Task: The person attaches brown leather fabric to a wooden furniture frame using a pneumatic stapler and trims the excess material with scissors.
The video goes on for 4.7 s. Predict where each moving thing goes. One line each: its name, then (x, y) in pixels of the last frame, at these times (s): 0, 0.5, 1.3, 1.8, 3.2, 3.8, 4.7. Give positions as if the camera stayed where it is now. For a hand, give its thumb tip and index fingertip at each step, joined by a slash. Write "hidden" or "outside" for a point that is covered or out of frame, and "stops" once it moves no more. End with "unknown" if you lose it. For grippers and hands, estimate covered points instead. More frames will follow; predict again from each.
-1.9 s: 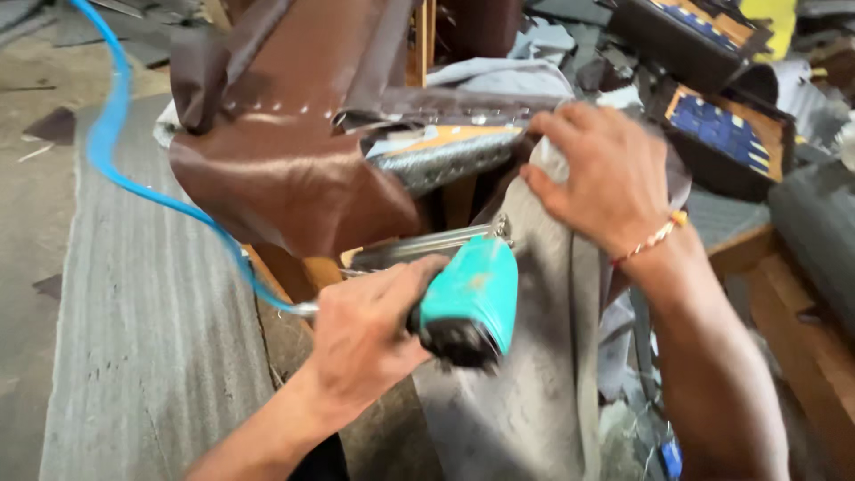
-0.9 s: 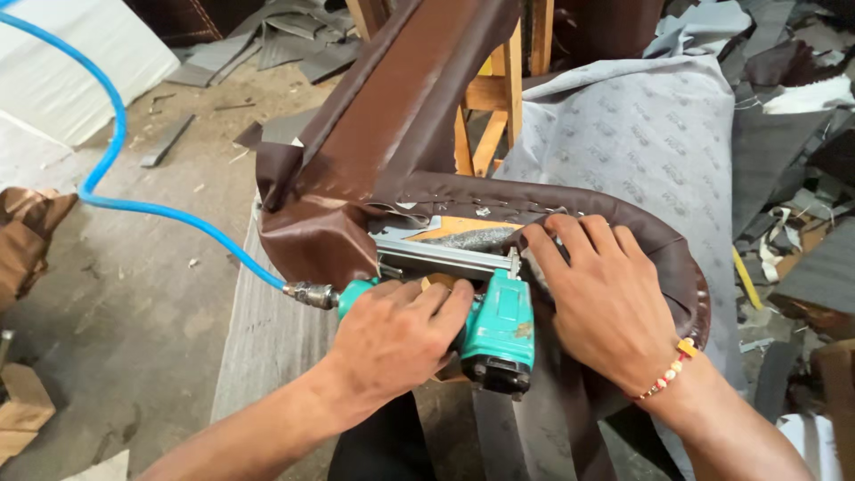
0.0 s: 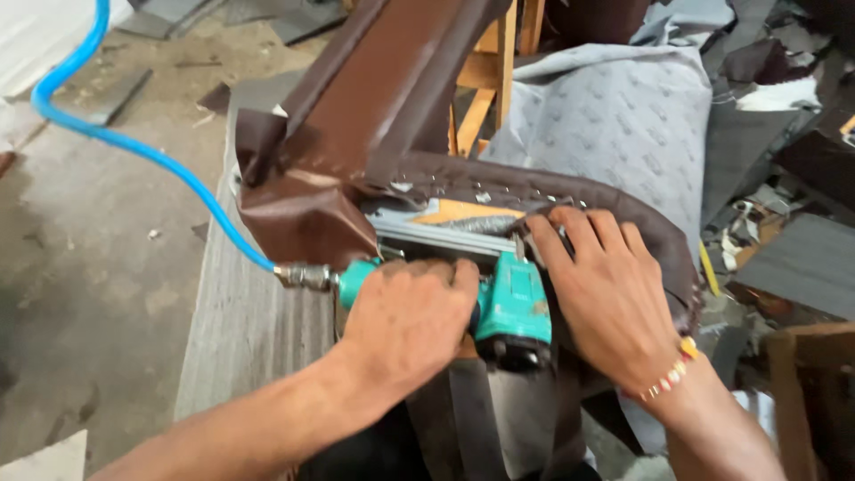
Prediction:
teal pneumatic stapler: (478, 297) (415, 348) (345, 367) (301, 332) stops
brown leather sheet with grey printed backing: (514, 408) (520, 402) (436, 383) (476, 406) (391, 391) (420, 377) (420, 377)
left hand: (448, 301)/(449, 281) (403, 367)/(414, 319) (358, 397)/(368, 388) (513, 301)/(511, 285) (498, 303)/(502, 280) (504, 274)/(521, 259) (496, 288)/(521, 289)
right hand: (566, 268)/(534, 213) (527, 279)/(534, 218) (513, 307)/(564, 265) outside (474, 304)/(471, 276) (497, 306)/(478, 271) (491, 314)/(476, 283)

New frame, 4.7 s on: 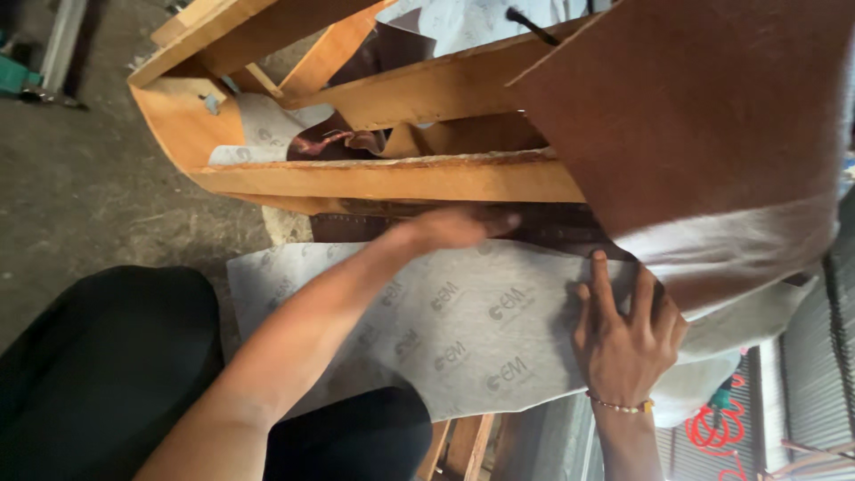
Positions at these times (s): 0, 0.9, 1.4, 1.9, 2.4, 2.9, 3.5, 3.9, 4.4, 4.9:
brown leather sheet with grey printed backing: (481, 327) (473, 324) (460, 321) (448, 308) (441, 322) (446, 326) (438, 314) (425, 299) (466, 293) (460, 303)
left hand: (513, 222)/(505, 223) (502, 247)/(486, 243) (452, 230)/(449, 241) (444, 242)/(433, 248) (431, 264)/(429, 260) (421, 268)/(425, 261) (390, 257)/(394, 254) (391, 230)/(389, 227) stops
right hand: (583, 287)/(599, 255) (537, 287)/(547, 249) (527, 293)/(520, 251) (483, 281)/(495, 247) (479, 282)/(500, 256) (509, 289)/(513, 265) (500, 270)/(505, 250) (477, 267)/(492, 244) (402, 259)/(415, 233) (383, 255)/(393, 228)

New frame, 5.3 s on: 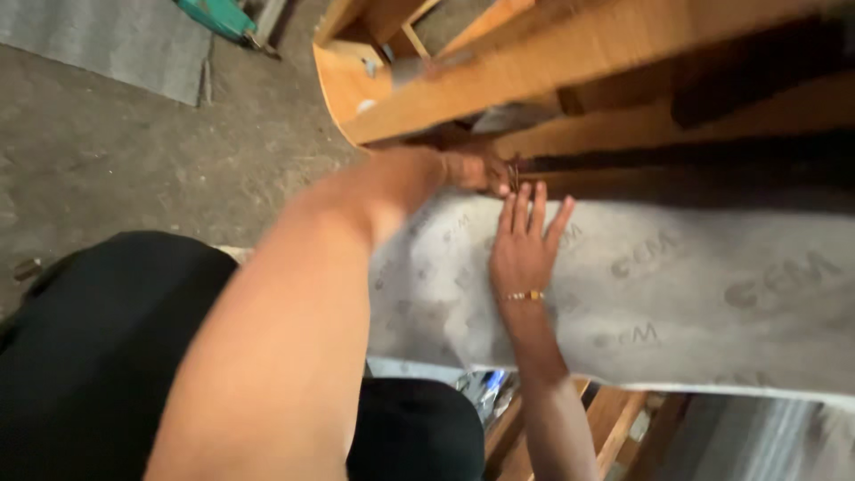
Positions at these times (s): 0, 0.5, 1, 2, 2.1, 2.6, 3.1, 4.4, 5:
brown leather sheet with grey printed backing: (588, 287) (581, 289) (557, 281) (567, 282) (570, 282) (570, 293) (557, 307) (568, 310) (550, 298)
left hand: (503, 196)/(500, 193) (487, 199)/(490, 195) (481, 201)/(482, 201) (506, 200)/(508, 191) (514, 203)/(513, 191) (517, 207)/(523, 195) (515, 211)/(520, 199) (488, 182)/(499, 175) (497, 197)/(497, 192)
right hand: (507, 227)/(515, 195) (505, 231)/(507, 198) (501, 235)/(500, 205) (506, 233)/(508, 209) (505, 234)/(508, 210) (504, 229)/(508, 208) (506, 241)/(513, 215) (504, 244)/(509, 230) (505, 234)/(509, 230)

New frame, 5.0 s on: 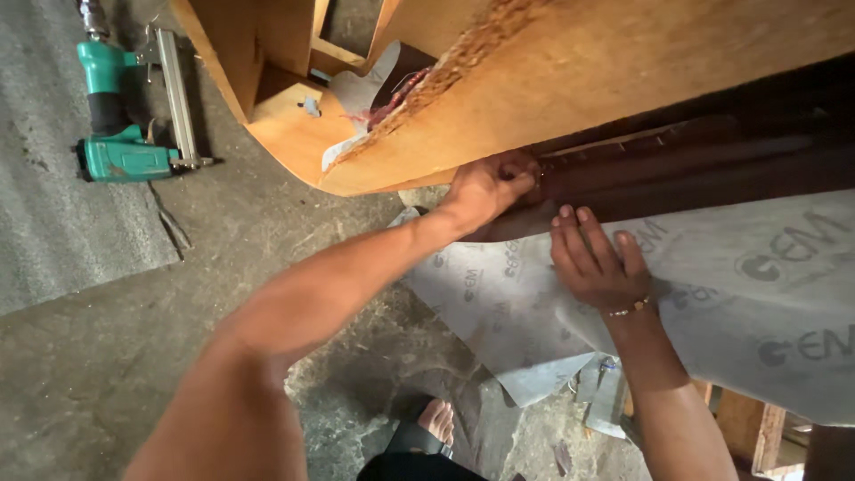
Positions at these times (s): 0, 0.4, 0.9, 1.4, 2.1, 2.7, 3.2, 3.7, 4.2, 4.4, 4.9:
brown leather sheet with grey printed backing: (655, 287) (652, 286) (654, 289) (652, 294) (667, 294) stops
left hand: (528, 179)/(526, 170) (529, 177)/(533, 179) (530, 186)/(534, 175) (519, 220)/(540, 182) (532, 172)/(528, 157) (544, 173)/(540, 148) (535, 174)/(532, 159) (528, 159)/(530, 150) (545, 146)/(541, 143) (540, 140)/(532, 139) (541, 165)/(541, 159)

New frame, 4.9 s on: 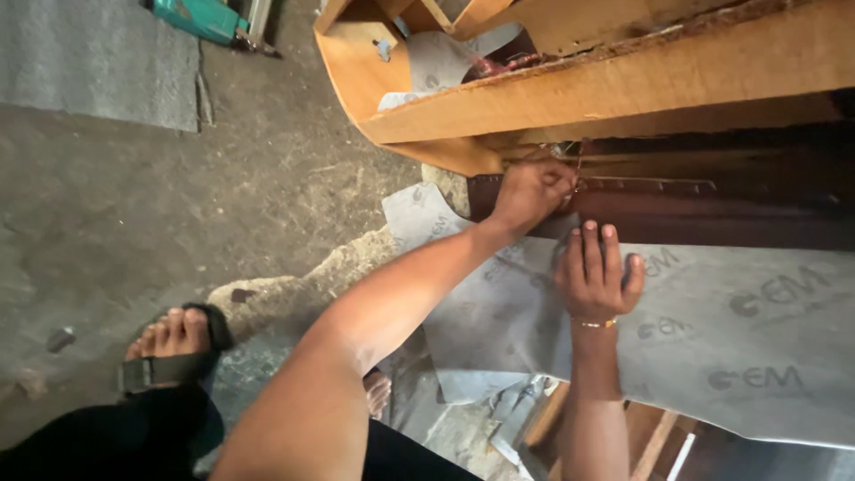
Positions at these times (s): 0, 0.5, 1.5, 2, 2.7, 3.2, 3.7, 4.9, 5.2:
left hand: (569, 184)/(569, 180) (567, 180)/(562, 183) (570, 177)/(565, 177) (555, 176)/(558, 177) (565, 183)/(554, 188) (575, 178)/(568, 176) (574, 173)/(569, 182) (554, 165)/(552, 173) (571, 189)/(572, 179)

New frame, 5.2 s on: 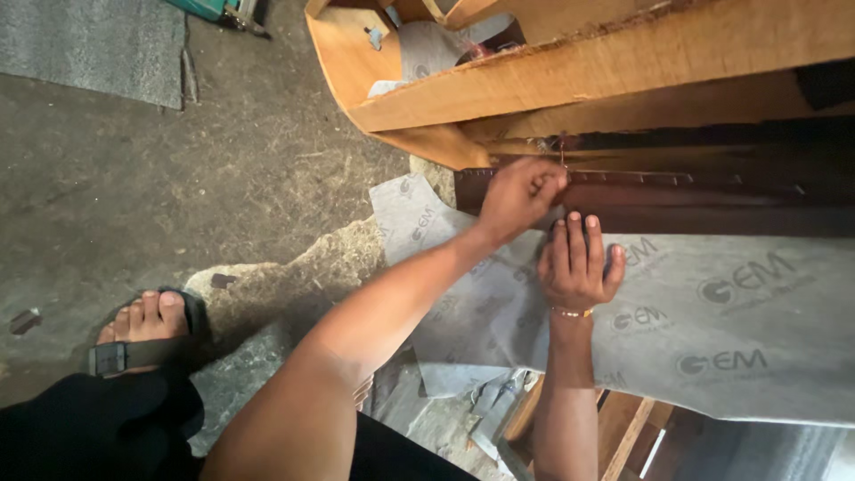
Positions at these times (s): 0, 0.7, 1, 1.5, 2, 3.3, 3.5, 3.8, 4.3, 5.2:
brown leather sheet with grey printed backing: (628, 310) (625, 314) (624, 312) (621, 310) (616, 298) (612, 302) (612, 303) (608, 298) (606, 295) (608, 287)
left hand: (554, 181)/(556, 171) (556, 180)/(557, 176) (560, 181)/(555, 180) (556, 182)/(561, 178) (541, 211)/(558, 183) (568, 184)/(564, 188) (559, 180)/(558, 186) (556, 182)/(557, 180) (558, 178)/(559, 184) (541, 207)/(556, 185)
right hand: (561, 236)/(563, 221) (564, 231)/(562, 221) (563, 232)/(562, 222) (556, 230)/(561, 217) (592, 222)/(600, 201) (649, 225)/(650, 194) (650, 225)/(650, 195) (649, 224)/(650, 196) (645, 224)/(646, 200) (595, 186)/(570, 168)

